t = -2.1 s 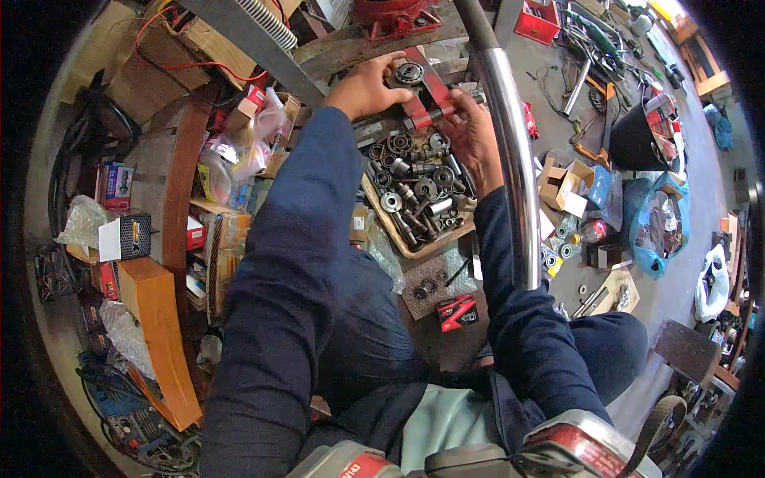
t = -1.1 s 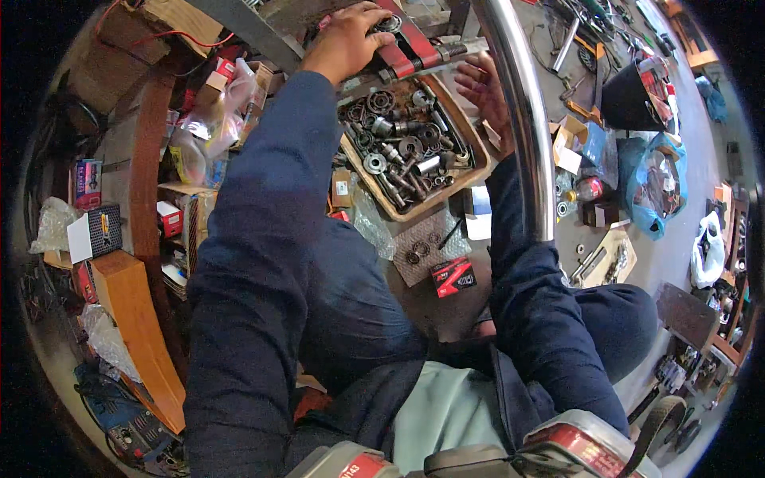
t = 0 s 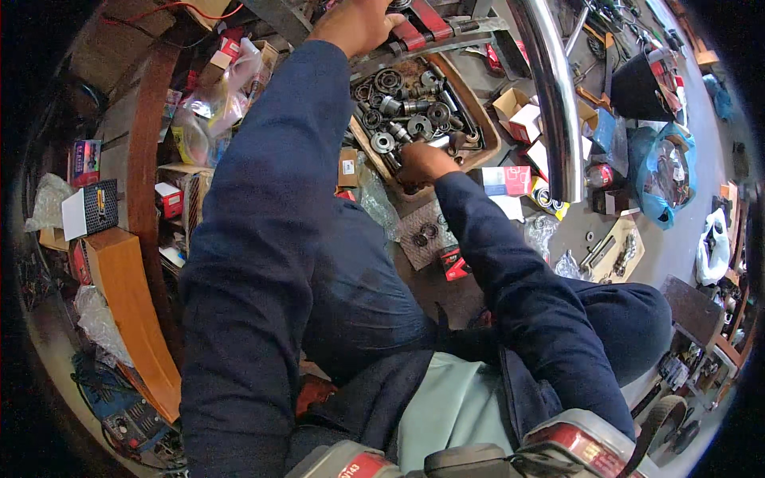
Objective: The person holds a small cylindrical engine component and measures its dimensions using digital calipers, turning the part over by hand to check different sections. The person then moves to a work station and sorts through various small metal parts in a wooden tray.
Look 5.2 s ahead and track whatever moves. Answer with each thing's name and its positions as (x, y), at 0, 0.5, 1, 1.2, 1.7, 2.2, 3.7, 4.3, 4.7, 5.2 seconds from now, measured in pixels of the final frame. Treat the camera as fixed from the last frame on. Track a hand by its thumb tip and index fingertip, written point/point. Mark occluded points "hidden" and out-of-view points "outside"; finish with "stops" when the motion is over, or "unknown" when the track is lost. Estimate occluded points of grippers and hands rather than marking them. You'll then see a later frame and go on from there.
short shiny metal rod: hidden hidden (505, 243) (505, 243) (505, 243) (510, 222) (521, 233) stops
small steel bolt: hidden (395, 155) (436, 143) hidden hidden hidden hidden hidden hidden hidden
left hand: (395, 16)/outside (395, 18)/outside (409, 19)/outside (392, 15)/outside (382, 28)/outside (400, 106)/(372, 87) (401, 122)/(394, 115) (365, 118)/(366, 91) (383, 130)/(388, 133) (414, 110)/(399, 96)
right hand: (405, 171)/(412, 166) (399, 168)/(403, 167) (441, 152)/(449, 148) (546, 129)/(545, 118) (522, 246)/(524, 242) (511, 237)/(515, 232) (508, 264)/(513, 240) (510, 258)/(512, 238) stops

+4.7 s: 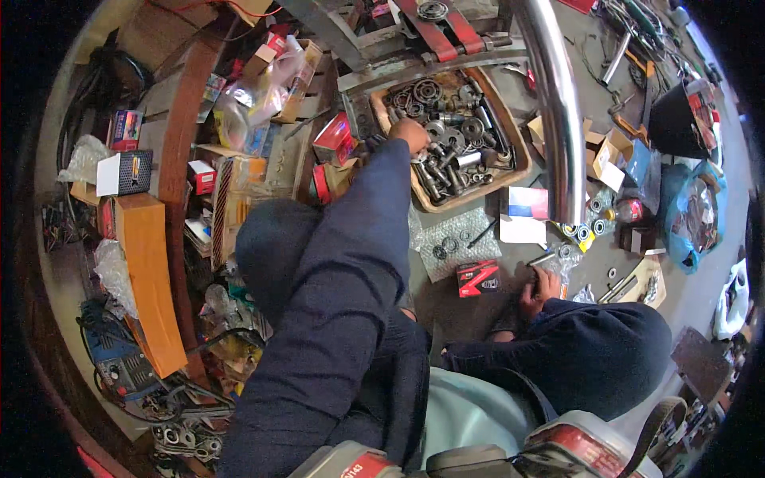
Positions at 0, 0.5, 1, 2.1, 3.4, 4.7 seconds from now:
left hand: (415, 142)/(420, 144) (443, 124)/(430, 108) (420, 110)/(423, 102) (421, 96)/(411, 93) (413, 139)/(415, 107) (420, 109)/(408, 110)

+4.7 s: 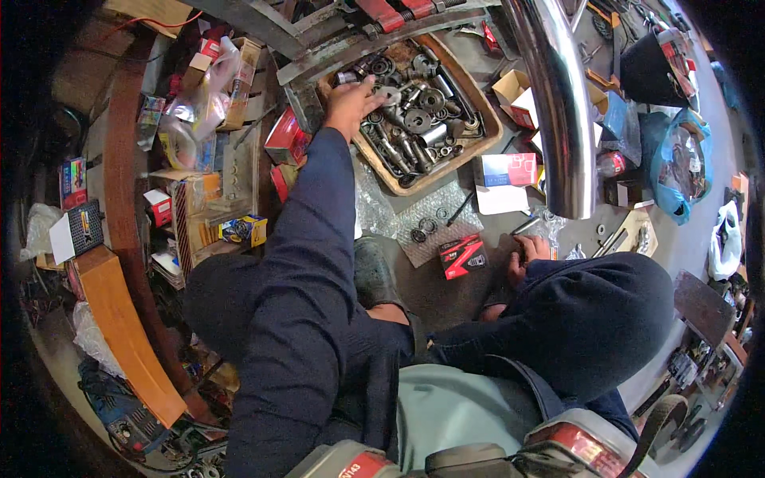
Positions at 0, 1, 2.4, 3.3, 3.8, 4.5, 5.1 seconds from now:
chrome hydraulic jack handle: (559, 86) (559, 86) (559, 86) (559, 86) (560, 12) hidden hidden
short dark steel pin: hidden (394, 105) outside outside outside outside outside
left hand: (381, 86)/(368, 89) (396, 106)/(392, 110) outside outside outside outside outside
right hand: (518, 256)/(518, 237) (517, 256)/(519, 237) (514, 257)/(518, 237) (674, 200)/(680, 184) (602, 162)/(599, 122) unknown

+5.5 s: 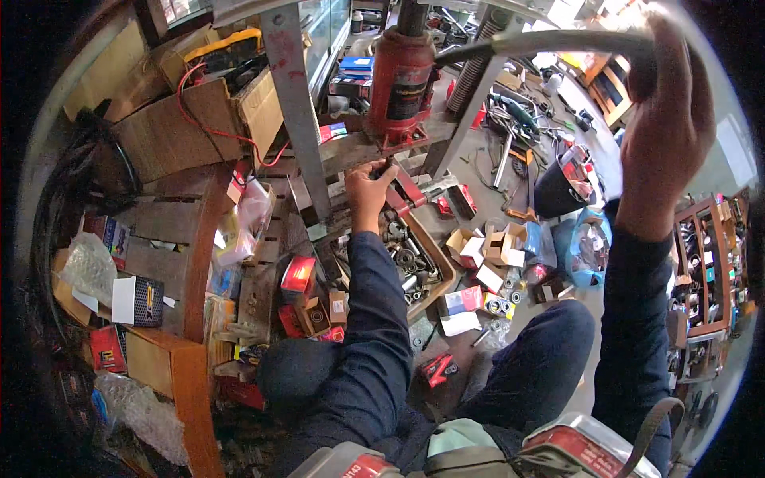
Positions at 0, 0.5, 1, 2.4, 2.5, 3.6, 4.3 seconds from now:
chrome hydraulic jack handle: (568, 42) (563, 33) hidden (598, 106) (564, 140) (478, 212) (555, 36)
right hand: (625, 116)/(634, 92) (603, 122)/(614, 87) (628, 135)/(635, 97) (577, 188)/(590, 166) (548, 232)/(556, 213) (503, 293)/(500, 278) (610, 96)/(614, 61)

